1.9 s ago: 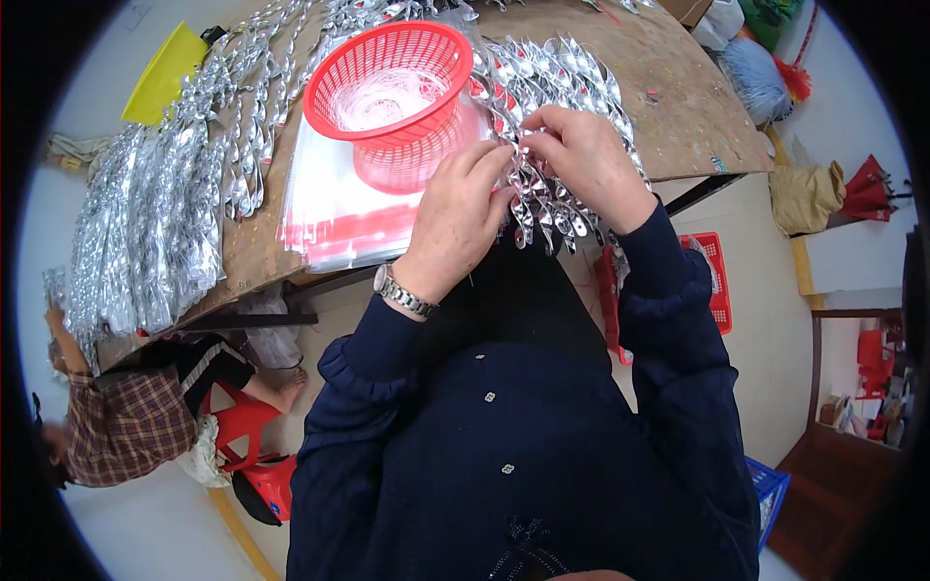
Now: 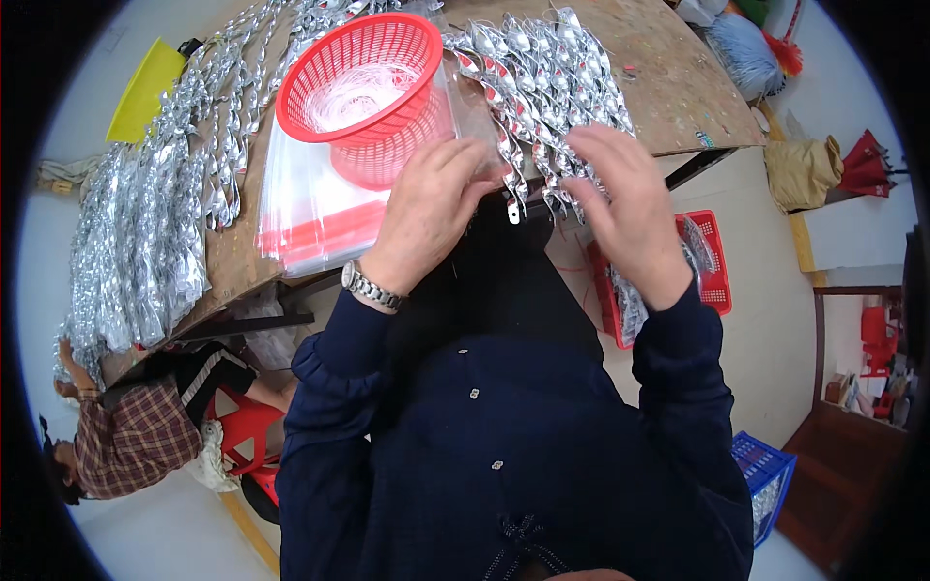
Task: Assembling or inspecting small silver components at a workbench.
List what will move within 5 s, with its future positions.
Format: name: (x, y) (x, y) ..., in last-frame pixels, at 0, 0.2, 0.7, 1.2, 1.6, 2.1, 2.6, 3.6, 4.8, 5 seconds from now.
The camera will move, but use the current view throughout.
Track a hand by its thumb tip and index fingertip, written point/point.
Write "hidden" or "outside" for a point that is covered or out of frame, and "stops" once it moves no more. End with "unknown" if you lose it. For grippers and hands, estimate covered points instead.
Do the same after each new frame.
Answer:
left hand: (483, 180)/(482, 136) (498, 212)/(505, 161) (505, 212)/(521, 165) (506, 210)/(517, 168) (499, 209)/(508, 164) (500, 217)/(519, 176) (498, 215)/(517, 176) (499, 218)/(512, 180) (513, 218)/(531, 178) (513, 217)/(532, 173)
right hand: (586, 174)/(587, 131) (563, 204)/(569, 169) (560, 195)/(579, 179) (551, 207)/(566, 187) (556, 217)/(571, 184) (541, 276)/(541, 231) (525, 268)/(536, 209) (540, 254)/(555, 202) (563, 249)/(573, 199) (557, 252)/(564, 201)

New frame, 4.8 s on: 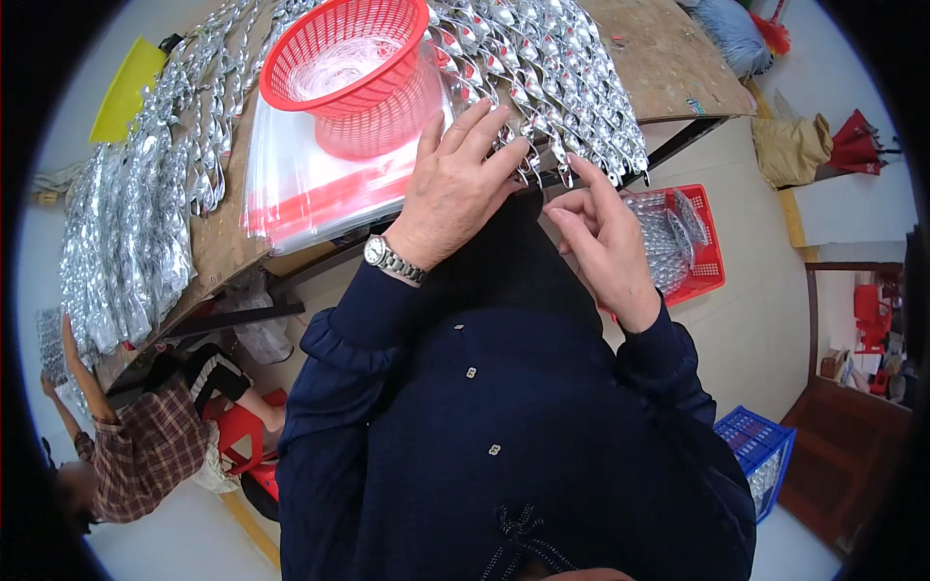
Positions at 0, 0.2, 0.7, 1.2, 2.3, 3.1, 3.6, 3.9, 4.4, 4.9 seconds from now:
left hand: (506, 184)/(523, 141) (506, 183)/(524, 136) (506, 182)/(539, 132) (509, 188)/(538, 134) (525, 185)/(550, 151) (520, 178)/(547, 151) (521, 177)/(546, 152) (522, 176)/(548, 151) (531, 174)/(563, 142) (544, 183)/(571, 148)
right hand: (560, 212)/(567, 162) (553, 215)/(558, 165) (540, 226)/(546, 171) (559, 212)/(581, 157) (593, 227)/(614, 172) (605, 213)/(620, 168) (603, 201)/(604, 165) (603, 204)/(617, 167) (577, 214)/(582, 169) (582, 218)/(589, 170)

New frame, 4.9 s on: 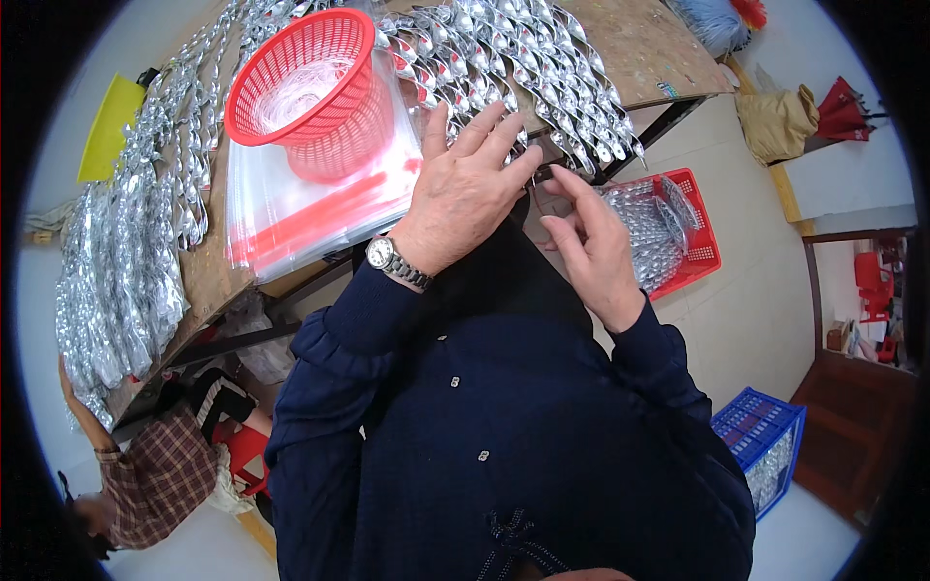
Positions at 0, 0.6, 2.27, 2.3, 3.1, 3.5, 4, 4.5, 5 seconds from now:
left hand: (514, 187)/(537, 150) (513, 190)/(531, 155) (528, 197)/(558, 152) (528, 197)/(559, 150) (534, 195)/(571, 147) (541, 196)/(581, 143) (555, 190)/(590, 142) (556, 194)/(592, 141) (565, 193)/(605, 141)
right hand: (555, 219)/(558, 169) (569, 216)/(580, 169) (575, 210)/(594, 166) (573, 210)/(592, 166) (593, 208)/(611, 165) (579, 208)/(601, 162) (594, 212)/(611, 167) (597, 198)/(616, 158) (628, 194)/(638, 161)

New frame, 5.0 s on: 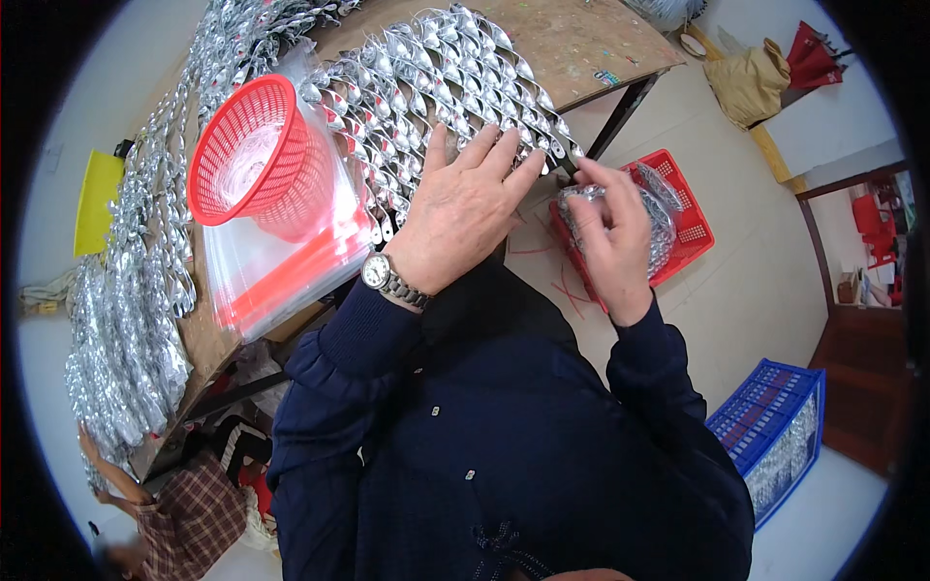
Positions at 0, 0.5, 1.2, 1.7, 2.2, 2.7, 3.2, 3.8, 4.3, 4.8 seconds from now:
left hand: (510, 213)/(538, 151) (510, 215)/(539, 152) (505, 212)/(532, 152) (495, 214)/(519, 156) (493, 212)/(515, 157) (487, 213)/(506, 159) (485, 211)/(505, 160) (470, 222)/(486, 162) (461, 229)/(476, 165) (449, 233)/(460, 176)
right hand: (574, 202)/(580, 164) (571, 164)/(578, 137) (562, 150)/(567, 123) (551, 170)/(565, 126) (569, 160)/(580, 126) (541, 184)/(541, 145) (551, 170)/(546, 145) (531, 186)/(531, 149) (535, 176)/(524, 151) (511, 194)/(513, 155)

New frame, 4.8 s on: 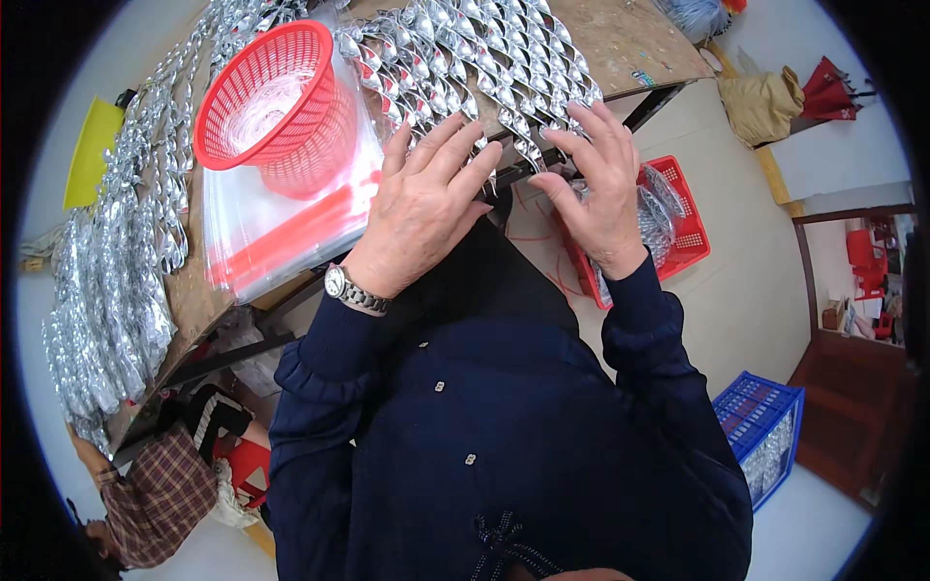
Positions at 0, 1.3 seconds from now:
left hand: (476, 205)/(499, 147) (462, 203)/(471, 154)
right hand: (544, 173)/(552, 136) (493, 203)/(490, 161)

